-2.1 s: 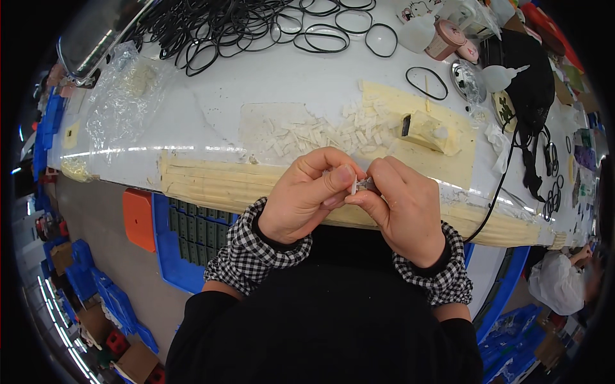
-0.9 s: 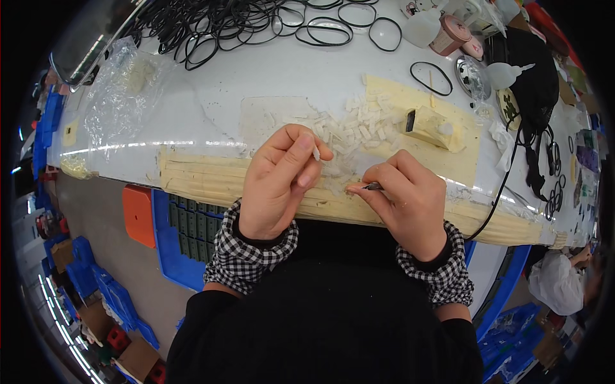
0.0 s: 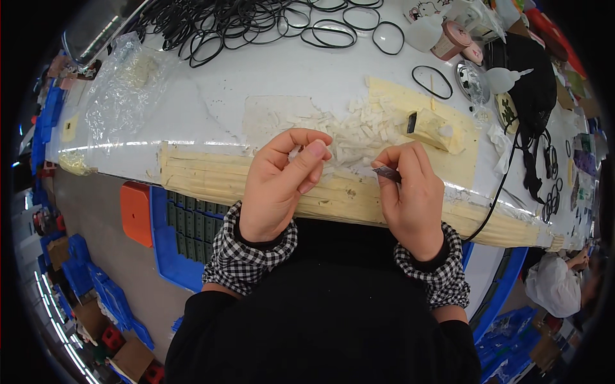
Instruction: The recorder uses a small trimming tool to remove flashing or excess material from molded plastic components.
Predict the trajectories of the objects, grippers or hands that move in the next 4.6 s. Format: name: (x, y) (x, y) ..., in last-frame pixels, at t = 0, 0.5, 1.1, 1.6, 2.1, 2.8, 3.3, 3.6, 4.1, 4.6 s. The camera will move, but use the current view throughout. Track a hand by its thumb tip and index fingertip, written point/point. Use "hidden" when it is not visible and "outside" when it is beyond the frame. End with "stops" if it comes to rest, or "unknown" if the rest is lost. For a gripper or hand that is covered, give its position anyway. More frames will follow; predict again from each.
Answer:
small metal trimming blade: (388, 174) (389, 178) (392, 192) (368, 181) (364, 184) (366, 184) (375, 185) (395, 176) (390, 173) (404, 181)
small white plastic part: (378, 164) (357, 169) (355, 183) (349, 182) (351, 185) (351, 185) (350, 184) (322, 155) (327, 155) (329, 168)
left hand: (319, 147)/(329, 141) (342, 154)/(354, 161) (345, 167)/(354, 172) (343, 153)/(351, 175) (343, 156)/(349, 178) (344, 157)/(348, 180) (340, 154)/(345, 176) (311, 133)/(318, 149) (314, 131)/(320, 152) (336, 139)/(332, 168)
right hand: (382, 174)/(385, 163) (363, 179)/(375, 168) (360, 194)/(364, 189) (338, 202)/(372, 180) (338, 200)/(370, 181) (339, 200)/(369, 182) (350, 195)/(375, 180) (387, 176)/(391, 166) (390, 177)/(388, 163) (397, 177)/(396, 165)

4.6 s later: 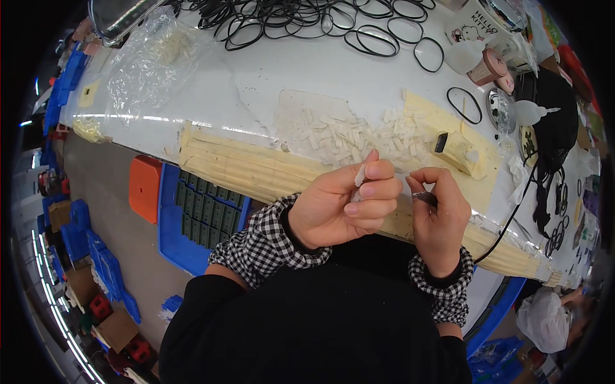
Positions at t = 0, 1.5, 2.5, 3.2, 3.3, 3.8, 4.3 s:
small metal trimming blade: (426, 198) (449, 217) (441, 217) (454, 209) (453, 210) (412, 203) (404, 199)
small white plastic part: hidden (402, 204) (390, 195) (402, 199) (402, 198) (394, 196) (390, 199)
handful of white plastic parts: (356, 197) (365, 211) hidden hidden hidden hidden hidden
left hand: (371, 148)/(364, 176) (392, 188)/(402, 204) (378, 183)/(383, 195) (393, 185)/(417, 188) (392, 185)/(413, 190) (389, 177)/(396, 192) (386, 176)/(391, 195)
right hand: (419, 193)/(421, 181) (413, 207)/(419, 206) (411, 204)/(408, 193) (404, 204)/(408, 189) (404, 204)/(407, 190) (384, 213)/(409, 194) (379, 210)/(406, 196)

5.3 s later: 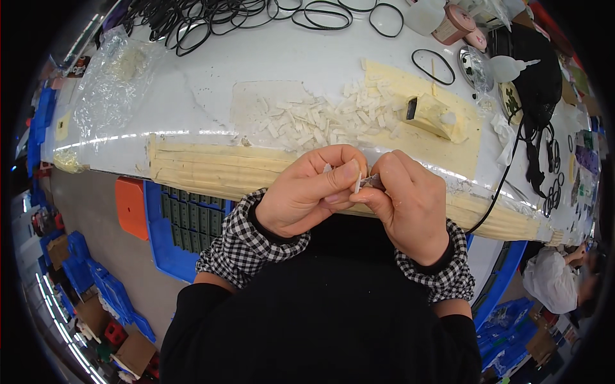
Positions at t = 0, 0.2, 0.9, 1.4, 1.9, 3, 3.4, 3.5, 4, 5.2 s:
small metal trimming blade: (371, 181) (369, 182) (368, 186) (373, 192) (404, 191) (364, 186) (379, 189) (389, 187) (383, 154) (372, 168)
small white plastic part: (357, 182) (357, 182) (357, 185) (357, 179) (332, 167) (351, 181) (346, 176) (343, 174) hidden hidden
small white plastic part: hidden hidden hidden hidden hidden hidden hidden hidden (370, 149) (359, 168)
handful of white plastic parts: hidden hidden hidden hidden (330, 190) (334, 195) (335, 197) (333, 196) (295, 162) hidden
left hand: (353, 161)/(356, 180) (352, 162)/(355, 180) (352, 163)/(355, 182) (352, 158)/(350, 176) (340, 151)/(338, 165) (347, 156)/(356, 178) (342, 148)/(348, 180) (340, 145)/(347, 177) (287, 119)/(315, 120) (351, 152)/(363, 171)
right hand: (349, 195)/(382, 182) (348, 196)/(381, 183) (349, 196)/(381, 186) (354, 198)/(383, 190) (356, 199)/(386, 181) (340, 201)/(372, 183) (349, 206)/(374, 187) (358, 199)/(382, 183) (385, 161)/(383, 147) (345, 186)/(376, 170)

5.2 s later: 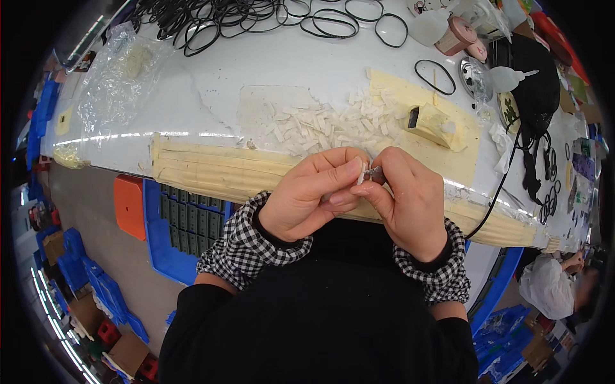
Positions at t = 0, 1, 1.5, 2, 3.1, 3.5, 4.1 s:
small metal trimming blade: (375, 174) (371, 179) (372, 180) (397, 173) (403, 178) (401, 184) (374, 180)
small white plastic part: hidden hidden hidden hidden (365, 163) (362, 176) (358, 185)
left hand: (355, 158)/(367, 177) (353, 161)/(358, 179) (353, 163)/(356, 182) (348, 157)/(355, 169) (355, 158)/(365, 155) (351, 159)/(359, 159) (353, 168)/(362, 169)
right hand: (349, 191)/(379, 176) (345, 196)/(375, 178) (348, 195)/(372, 176) (367, 182)/(389, 173) (369, 170)/(379, 169) (364, 180)/(379, 173) (351, 193)/(380, 178)

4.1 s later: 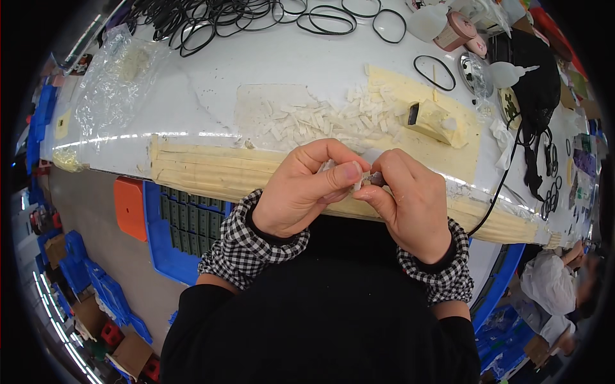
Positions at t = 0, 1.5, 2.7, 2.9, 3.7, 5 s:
small metal trimming blade: (375, 179) (378, 154) (371, 168) (369, 170) (369, 172) (394, 175)
small white plastic part: hidden (367, 148) (355, 169) (357, 170) (357, 171) hidden
handful of white plastic parts: (327, 167) (304, 164) hidden hidden hidden hidden
left hand: (353, 166)/(362, 167) (304, 125)/(328, 127) (346, 148)/(356, 166) (347, 148)/(356, 168) (349, 147)/(356, 171) (345, 150)/(355, 160)
right hand: (351, 192)/(381, 176) (381, 159)/(379, 146) (350, 179)/(379, 169) (347, 182)/(377, 171) (346, 186)/(377, 173) (357, 182)/(371, 166)

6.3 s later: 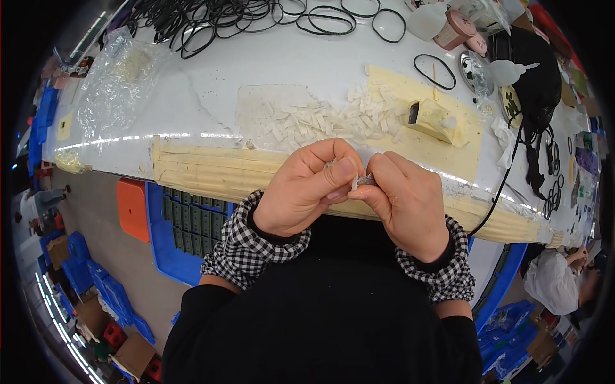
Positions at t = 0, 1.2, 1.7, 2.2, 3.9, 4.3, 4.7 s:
small metal trimming blade: (366, 180) (362, 163) (396, 165) (373, 173) (364, 182) (391, 167) (351, 167)
small white plastic part: hidden hidden (360, 152) (351, 175) hidden (329, 159) hidden
handful of white plastic parts: hidden (297, 172) (320, 156) hidden hidden hidden (282, 160)
right hand: (346, 193)/(377, 180) (368, 169)/(364, 153) (376, 161)/(379, 151) (348, 194)/(377, 175) (345, 200)/(367, 180) (360, 178)/(379, 168) (352, 173)/(358, 160)

